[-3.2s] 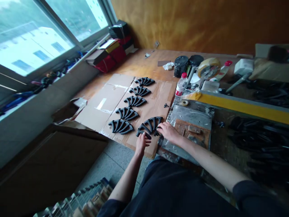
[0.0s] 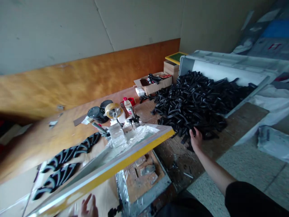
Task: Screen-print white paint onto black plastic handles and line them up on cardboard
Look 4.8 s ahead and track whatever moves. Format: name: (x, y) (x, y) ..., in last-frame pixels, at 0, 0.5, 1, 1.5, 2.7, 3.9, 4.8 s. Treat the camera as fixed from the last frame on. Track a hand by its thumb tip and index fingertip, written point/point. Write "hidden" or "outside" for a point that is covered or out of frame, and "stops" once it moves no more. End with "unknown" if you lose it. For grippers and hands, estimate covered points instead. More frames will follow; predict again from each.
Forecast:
yellow-edged screen printing frame: (115, 160) (115, 160) (115, 160) (115, 160) (145, 168) (146, 165) (142, 133)
small clear squeegee: (117, 135) (117, 135) (117, 135) (117, 135) (117, 135) (128, 156) (120, 130)
black plastic handle: hidden hidden hidden (149, 145) (160, 138) hidden (124, 181)
left hand: (95, 195)/(93, 194) (100, 184)/(99, 182) (100, 195)/(100, 191) (99, 193)/(101, 189) (108, 186)/(115, 177) (121, 185)/(118, 176) (123, 181)/(131, 182)
right hand: (193, 131)/(195, 128) (167, 137)/(169, 134) (171, 133)/(171, 131) (157, 147)/(150, 144) (154, 139)/(152, 137) (130, 162)/(123, 156) (146, 168)/(146, 169)

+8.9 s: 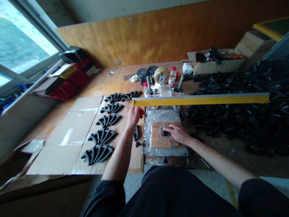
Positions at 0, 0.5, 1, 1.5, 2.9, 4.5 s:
yellow-edged screen printing frame: (187, 99) (174, 132) (171, 131) (172, 132) (180, 101) (177, 128)
small clear squeegee: (166, 90) (166, 90) (165, 134) (169, 137) (164, 92) (164, 92)
black plastic handle: (165, 131) hidden hidden hidden (125, 138) (130, 134)
left hand: (138, 103)/(144, 107) (150, 130)/(151, 127) (153, 134)/(151, 129) (153, 134)/(151, 129) (130, 136)/(131, 141) (145, 121)/(150, 121)
right hand: (172, 131)/(164, 129) (188, 117)/(186, 115) (171, 133)/(167, 134) (171, 136)/(166, 136) (201, 132)/(194, 131) unknown

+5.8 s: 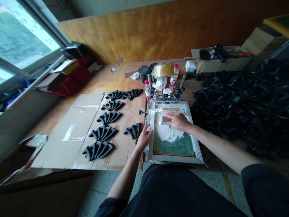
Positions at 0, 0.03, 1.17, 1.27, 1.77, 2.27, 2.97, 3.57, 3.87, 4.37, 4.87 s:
yellow-edged screen printing frame: (173, 131) (173, 131) (191, 99) (191, 99) (191, 99) (174, 131) (171, 131) (172, 130) (178, 129) (184, 100) (184, 100)
small clear squeegee: (165, 120) (165, 116) (166, 89) (166, 89) (166, 89) (166, 89) (165, 132) (167, 128) (165, 91) stops
black plastic handle: hidden hidden (121, 139) (123, 140) (124, 138) (126, 136) stops
black plastic handle: hidden hidden (191, 135) (190, 136) (169, 129) hidden hidden hidden hidden (166, 129) (117, 144)
left hand: (153, 130)/(150, 125) (152, 129)/(150, 124) (127, 134)/(131, 140) (128, 135)/(131, 143) (136, 108)/(141, 112) (146, 125)/(151, 124) (153, 133)/(150, 128) (153, 133)/(150, 127) (143, 119)/(150, 120) (154, 122)/(160, 125) (123, 140)/(129, 144)
right hand: (165, 124)/(161, 119) (166, 120)/(162, 113) (192, 138)/(186, 132) (193, 140)/(187, 132) (172, 128)/(175, 127) (194, 113)/(194, 114) (169, 130)/(167, 132) (168, 131)/(164, 128) (183, 96)/(182, 89) (172, 131)/(173, 131) (134, 136)/(137, 133)

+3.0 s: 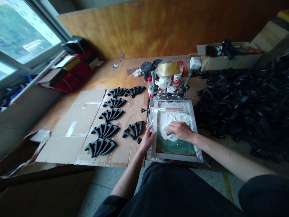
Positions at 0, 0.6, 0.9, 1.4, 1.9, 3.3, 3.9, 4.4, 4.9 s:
yellow-edged screen printing frame: (174, 130) (174, 129) (182, 129) (190, 99) (190, 99) (190, 99) (190, 99) (170, 114) (163, 106)
small clear squeegee: (168, 131) (170, 128) (170, 89) stops
black plastic handle: (141, 127) (141, 127) (141, 127) (141, 127) (138, 126) (131, 108) (139, 98) stops
black plastic handle: (137, 128) (137, 128) (137, 128) (137, 128) (134, 130) (126, 109) (136, 98) (137, 101) (137, 101)
black plastic handle: (133, 130) (133, 130) (133, 130) (133, 130) (133, 130) (122, 109) (132, 99) (133, 101) (133, 101)
black plastic handle: (129, 134) (129, 134) (129, 134) (129, 134) (129, 134) (117, 112) (128, 101) (130, 103) (130, 103)
black plastic handle: hidden hidden hidden (169, 128) (121, 141) (111, 115) (124, 103) stops
black plastic handle: hidden hidden hidden hidden hidden hidden hidden (221, 133) (215, 127)
left hand: (155, 132)/(152, 126) (156, 132)/(153, 126) (147, 118)/(153, 119) (158, 121)/(163, 124) (125, 138)/(131, 142) (132, 115)/(128, 114) (140, 103)/(135, 99) (131, 123)/(129, 119) (137, 123)/(135, 121)
right hand: (172, 130)/(170, 131) (171, 130)/(167, 127) (188, 95)/(187, 87) (175, 130)/(176, 131) (137, 134)/(140, 132) (134, 132)/(136, 130) unknown

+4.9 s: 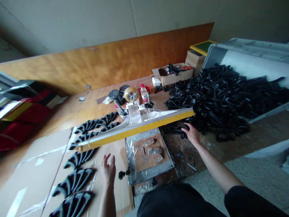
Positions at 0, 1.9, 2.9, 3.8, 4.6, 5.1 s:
yellow-edged screen printing frame: (138, 127) (155, 145) (159, 134) (157, 115) (159, 135) (156, 144)
small clear squeegee: (134, 113) (136, 144) (123, 124) (123, 124) (123, 124) (129, 141)
black plastic handle: (185, 130) hidden hidden hidden hidden (113, 161)
left hand: (113, 156)/(111, 154) (135, 158)/(131, 150) (107, 145)/(120, 140) unknown
right hand: (183, 128)/(185, 125) (145, 142)/(144, 143) (159, 110)/(159, 111) (177, 134)/(174, 132) (151, 147)/(152, 145) (143, 137)/(142, 133)

